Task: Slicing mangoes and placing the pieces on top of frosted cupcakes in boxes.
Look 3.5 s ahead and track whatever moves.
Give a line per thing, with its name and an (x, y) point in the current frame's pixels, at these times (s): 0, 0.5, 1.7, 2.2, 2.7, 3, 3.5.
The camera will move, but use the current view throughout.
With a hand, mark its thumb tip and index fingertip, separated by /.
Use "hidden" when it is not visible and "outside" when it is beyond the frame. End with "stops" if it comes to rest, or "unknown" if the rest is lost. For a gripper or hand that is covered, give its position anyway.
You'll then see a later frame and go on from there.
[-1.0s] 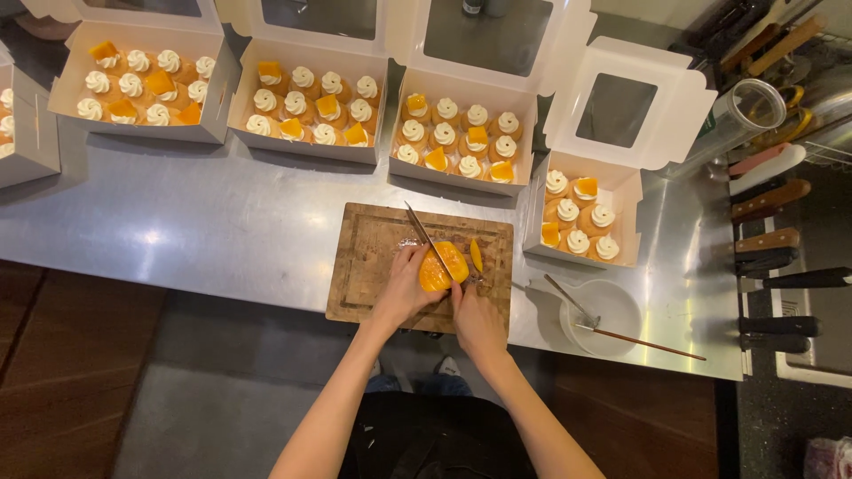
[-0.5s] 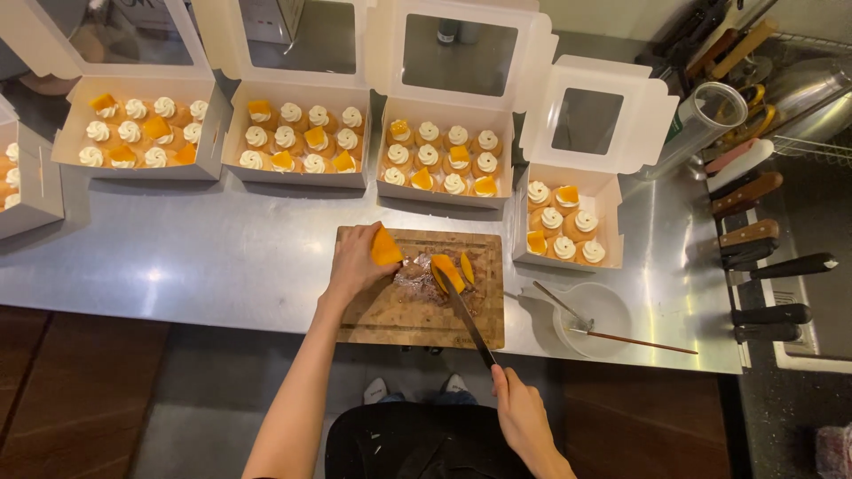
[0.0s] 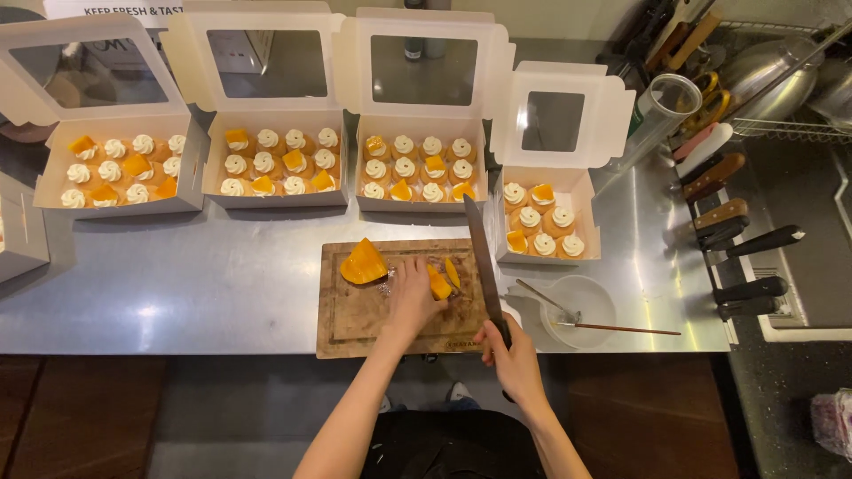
large kitchen knife: (485, 269) (377, 296) (357, 299) (345, 311) (348, 319) (345, 319) (349, 310)
mango wedge with skin: (438, 282) (419, 268) (407, 294) (402, 314) (405, 331) (397, 342) (397, 347)
left hand: (451, 303)/(427, 260) (399, 233)/(409, 246) (388, 258)/(395, 272) (361, 259)/(396, 287) (334, 267)/(410, 303) (333, 272)/(397, 318) (342, 288)/(416, 287)
right hand: (488, 319)/(482, 339) (442, 334)/(444, 294) (437, 339)/(427, 293) (439, 343)/(424, 304) (444, 344)/(428, 302) (444, 343)/(423, 303) (448, 338)/(425, 306)

